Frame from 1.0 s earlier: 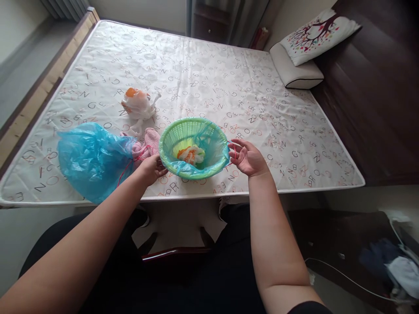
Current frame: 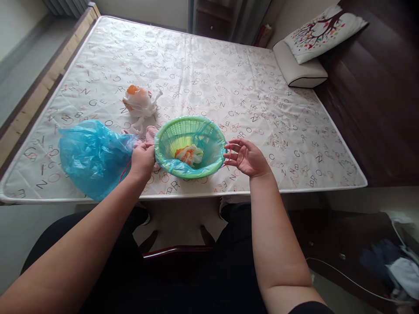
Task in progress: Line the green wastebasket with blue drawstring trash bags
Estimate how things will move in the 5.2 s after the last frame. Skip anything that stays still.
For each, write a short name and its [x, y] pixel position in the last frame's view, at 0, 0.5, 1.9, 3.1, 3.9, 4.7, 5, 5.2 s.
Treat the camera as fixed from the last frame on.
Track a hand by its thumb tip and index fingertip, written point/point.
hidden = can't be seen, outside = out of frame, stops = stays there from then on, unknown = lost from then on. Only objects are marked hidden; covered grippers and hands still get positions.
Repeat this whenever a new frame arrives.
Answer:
green plastic wastebasket: [190, 148] [186, 150] [193, 145] [193, 145] [193, 145] [184, 161] [184, 162] [183, 158]
blue drawstring bag with trash: [194, 151] [190, 153] [197, 150] [199, 149] [188, 155] [189, 158] [190, 159] [188, 154]
left hand: [157, 148]/[156, 147] [150, 144]/[150, 143] [166, 152]/[167, 147] [155, 137]/[155, 131] [148, 134]/[151, 133] [148, 139]/[143, 128] [153, 135]/[149, 128] [153, 129]/[144, 118]
right hand: [238, 138]/[232, 142] [233, 140]/[220, 141] [247, 134]/[240, 130] [205, 167]/[198, 161] [206, 155]/[209, 157] [234, 134]/[235, 120] [218, 138]/[223, 116] [215, 138]/[217, 117]

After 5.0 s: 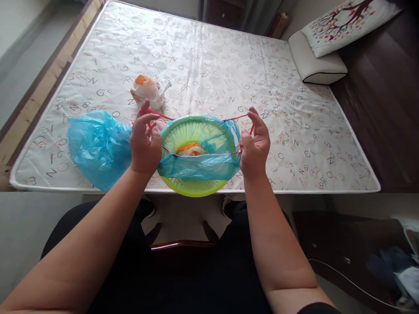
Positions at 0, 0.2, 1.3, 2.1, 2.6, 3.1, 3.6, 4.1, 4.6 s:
green plastic wastebasket: [197, 157] [196, 153] [183, 142] stops
blue drawstring bag with trash: [200, 154] [198, 148] [207, 134] [205, 134] [201, 141] [206, 145] [204, 143] [215, 140] [213, 139]
left hand: [163, 127]/[160, 119] [163, 121]/[155, 108] [199, 147]/[196, 130] [205, 159]/[207, 131] [204, 159]/[211, 162] [186, 137]/[192, 132] [207, 152]/[208, 155] [211, 165]/[216, 157] [210, 161]/[213, 158]
right hand: [232, 133]/[239, 110] [229, 133]/[233, 110] [198, 152]/[190, 137] [201, 145]/[209, 149] [225, 135]/[229, 126] [257, 119]/[253, 109] [202, 140]/[202, 131] [195, 147]/[187, 137] [195, 149]/[186, 143]

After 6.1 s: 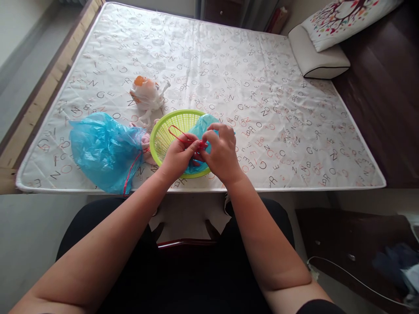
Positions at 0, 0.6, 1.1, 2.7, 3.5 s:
blue drawstring bag with trash: [202, 135] [185, 149] [188, 150] [195, 149] [199, 149]
left hand: [203, 140]/[196, 142] [206, 153]/[207, 154] [206, 154]/[205, 159] unknown
right hand: [201, 144]/[200, 145] [204, 154]/[193, 144] [208, 144]/[197, 146] [253, 126]/[258, 125] [241, 127]/[246, 119]

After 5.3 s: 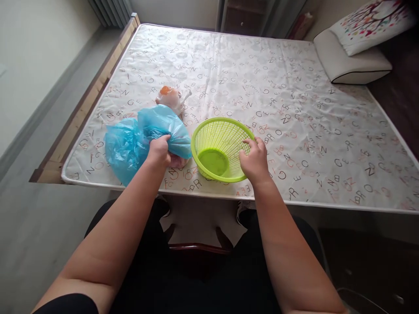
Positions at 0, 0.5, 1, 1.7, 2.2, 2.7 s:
blue drawstring bag with trash: [164, 129] [176, 125] [178, 127] [181, 130] [179, 130] hidden
left hand: [172, 133]/[170, 132] [184, 137]/[181, 136] unknown

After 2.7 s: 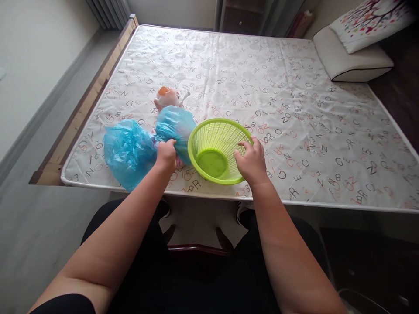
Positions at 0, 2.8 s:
green plastic wastebasket: [219, 153] [251, 142]
pink towel: [179, 162] [318, 142]
right hand: [237, 151]/[237, 145] [278, 132]/[266, 120]

